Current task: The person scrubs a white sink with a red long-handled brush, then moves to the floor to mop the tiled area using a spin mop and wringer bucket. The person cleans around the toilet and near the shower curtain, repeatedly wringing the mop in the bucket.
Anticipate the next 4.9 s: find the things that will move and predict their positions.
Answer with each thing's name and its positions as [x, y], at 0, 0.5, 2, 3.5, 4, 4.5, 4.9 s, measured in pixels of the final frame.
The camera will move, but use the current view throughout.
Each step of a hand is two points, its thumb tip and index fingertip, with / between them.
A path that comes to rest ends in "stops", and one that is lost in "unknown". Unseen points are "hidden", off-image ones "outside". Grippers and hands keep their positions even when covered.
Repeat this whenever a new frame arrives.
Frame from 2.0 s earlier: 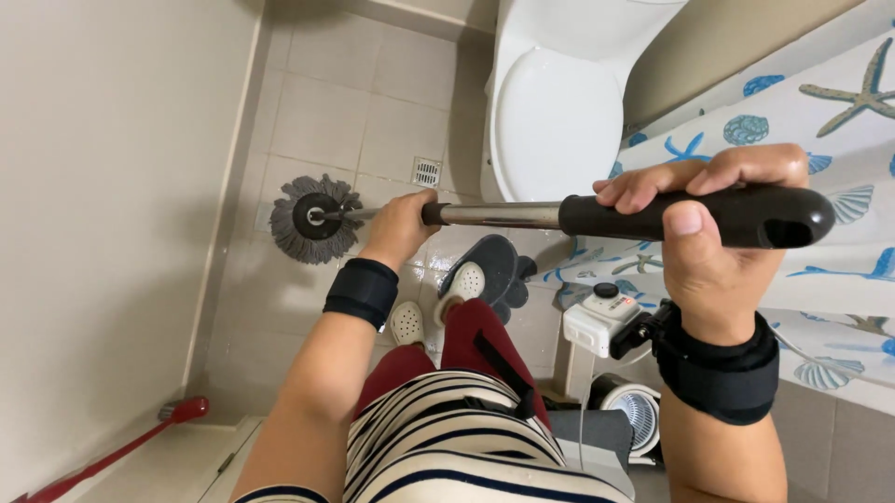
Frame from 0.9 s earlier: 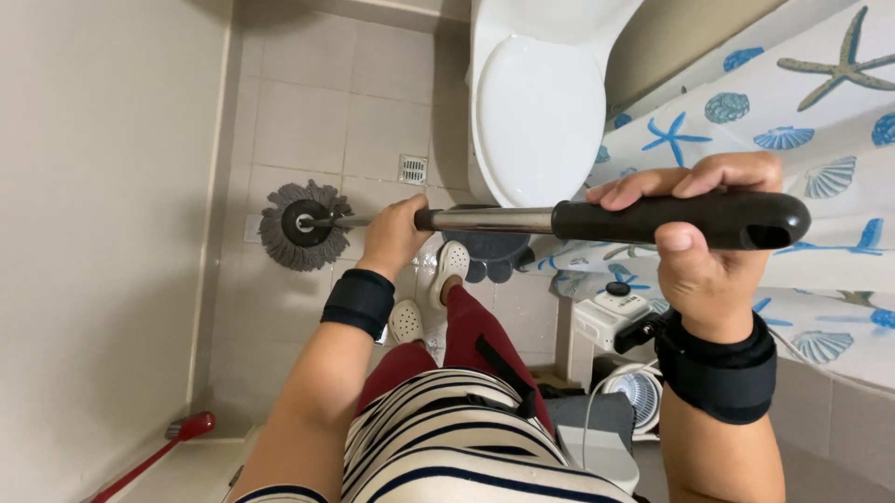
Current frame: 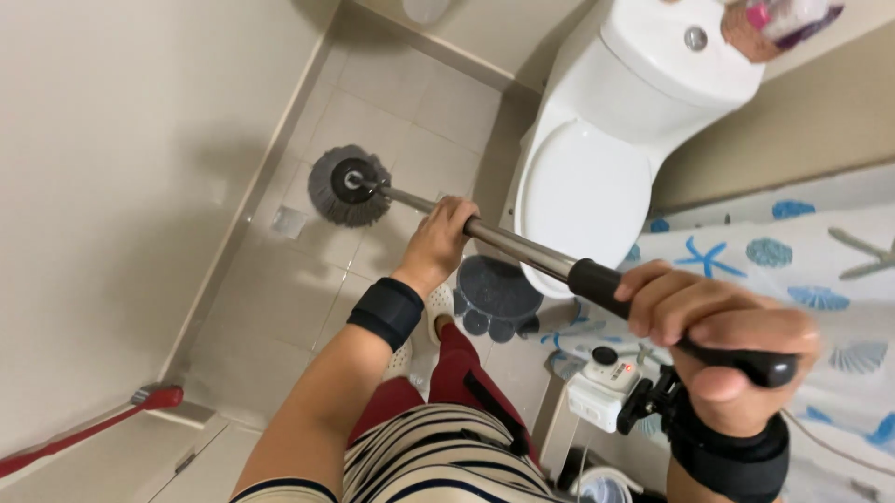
spin mop with gray head and steel handle: [487, 235] [475, 110] [296, 327] [634, 118] [625, 163] [452, 286] [432, 324]
left hand: [467, 230]/[471, 213] [449, 122]/[458, 115] [327, 322]/[309, 308] [603, 137]/[603, 129] [607, 174]/[606, 156] [450, 303]/[435, 287] [434, 322]/[415, 314]
right hand: [730, 382]/[720, 325] [568, 177]/[569, 189] [446, 232]/[448, 239] [893, 149]/[883, 159] unknown

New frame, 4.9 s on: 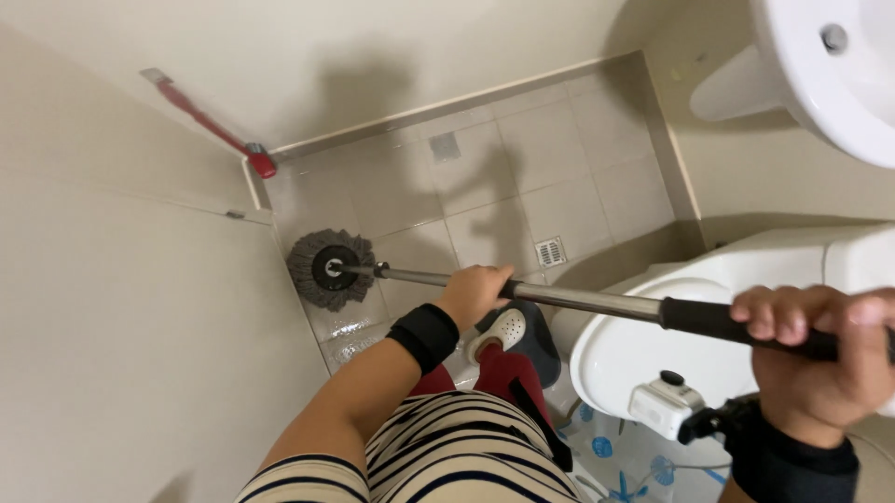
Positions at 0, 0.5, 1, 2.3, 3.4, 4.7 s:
spin mop with gray head and steel handle: [529, 292] [767, 347] [839, 303] [380, 337] [594, 251] [493, 268]
left hand: [510, 299]/[505, 279] [724, 347]/[733, 330] [756, 307]/[769, 304] [387, 319]/[394, 329] [561, 228]/[581, 261] [506, 261]/[503, 274]
right hand: [856, 312]/[819, 348] outside outside [181, 414]/[159, 448] [527, 250]/[525, 276] [344, 314]/[323, 340]

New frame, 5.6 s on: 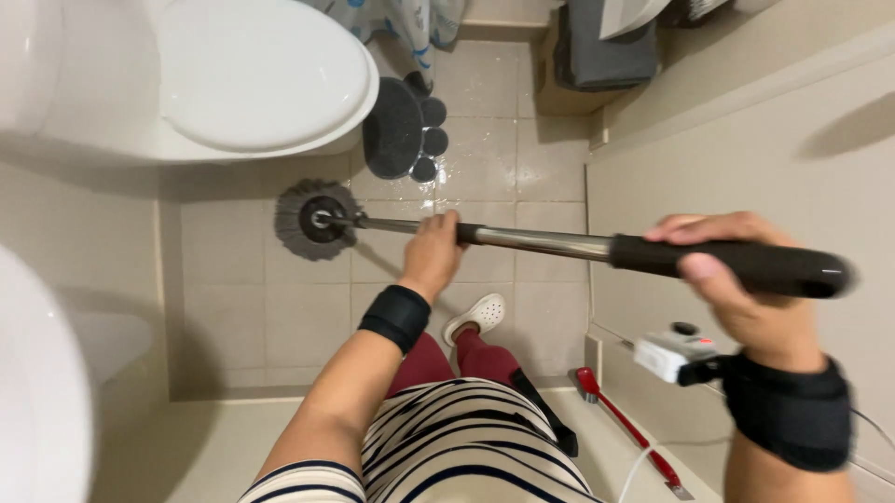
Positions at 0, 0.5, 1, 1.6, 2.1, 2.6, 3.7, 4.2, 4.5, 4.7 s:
spin mop with gray head and steel handle: [482, 235] [695, 277] [664, 249] [560, 161] [567, 350] [544, 405] [515, 401] [532, 443] [544, 310] [565, 234]
left hand: [468, 241]/[454, 222] [671, 277]/[680, 260] [618, 250]/[642, 236] [526, 171]/[542, 165] [554, 338]/[570, 340] [529, 390]/[535, 396] [530, 367]/[542, 389] [536, 406]/[546, 429] [545, 286]/[554, 291] [544, 228]/[563, 229]

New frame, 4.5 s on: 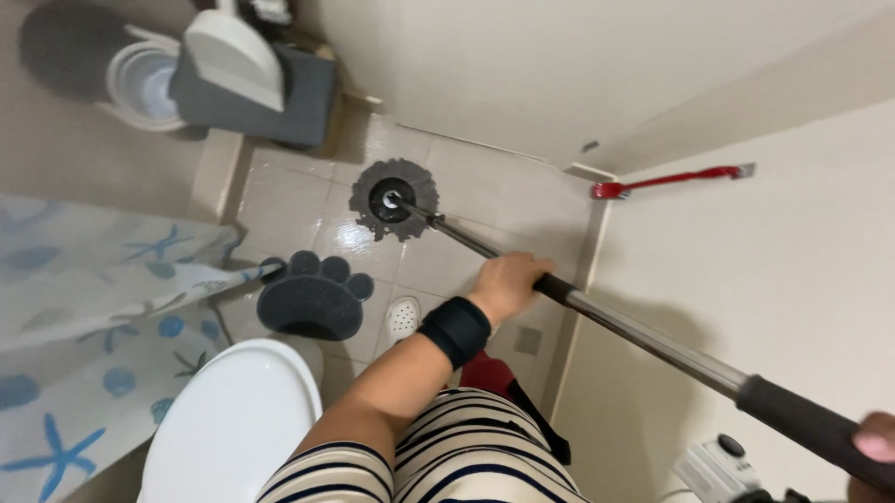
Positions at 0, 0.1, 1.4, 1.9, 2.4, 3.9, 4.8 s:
spin mop with gray head and steel handle: [562, 293] [504, 274] [669, 340] [706, 349] [512, 294] [652, 461] [578, 485]
left hand: [539, 283]/[546, 275] [484, 269]/[491, 253] [643, 316]/[664, 313] [679, 331]/[701, 327] [489, 291]/[502, 272] [617, 414]/[631, 422] [538, 433]/[553, 436]

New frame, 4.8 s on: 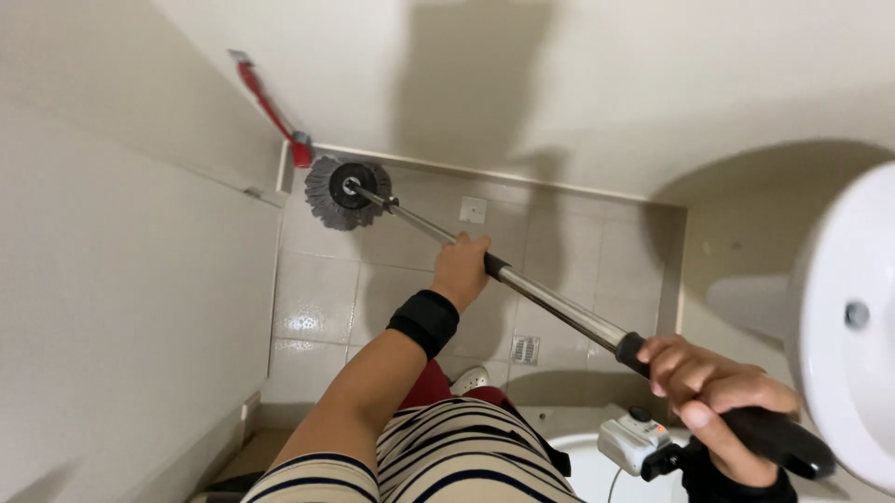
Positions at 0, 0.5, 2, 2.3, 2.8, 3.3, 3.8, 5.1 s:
spin mop with gray head and steel handle: [502, 272] [654, 343] [534, 330] [499, 318] [623, 443] outside outside outside
left hand: [483, 265]/[481, 249] [618, 333]/[632, 317] [508, 339]/[517, 321] [457, 327]/[469, 299] [569, 405]/[582, 394] outside outside outside
right hand: [691, 405]/[704, 411] outside outside [687, 408]/[689, 400] outside outside outside outside

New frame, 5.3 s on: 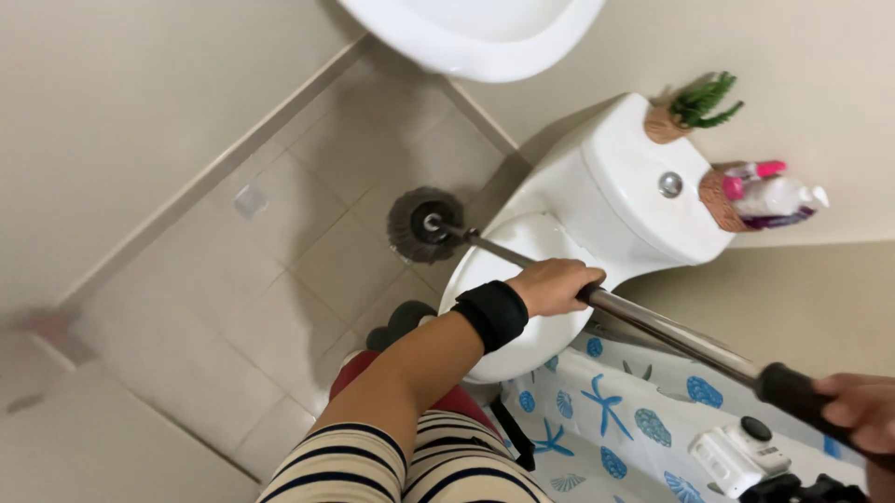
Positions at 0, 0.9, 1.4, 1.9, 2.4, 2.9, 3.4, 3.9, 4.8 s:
spin mop with gray head and steel handle: [600, 298] [472, 290] [345, 422] [272, 469] [323, 298] [354, 283] [316, 212] [288, 349] [289, 259]
left hand: [584, 307]/[591, 292] [467, 301]/[476, 292] [361, 390]/[376, 394] [286, 441]/[287, 456] [350, 286]/[346, 291] [367, 269]/[373, 280] [328, 202]/[337, 209] [306, 332]/[311, 344] [302, 245]/[310, 253]
right hand: [832, 414]/[824, 412] [437, 452]/[432, 478] outside outside [144, 390]/[173, 414] [208, 402]/[241, 424] [234, 323]/[266, 333] outside [227, 446]/[240, 459]

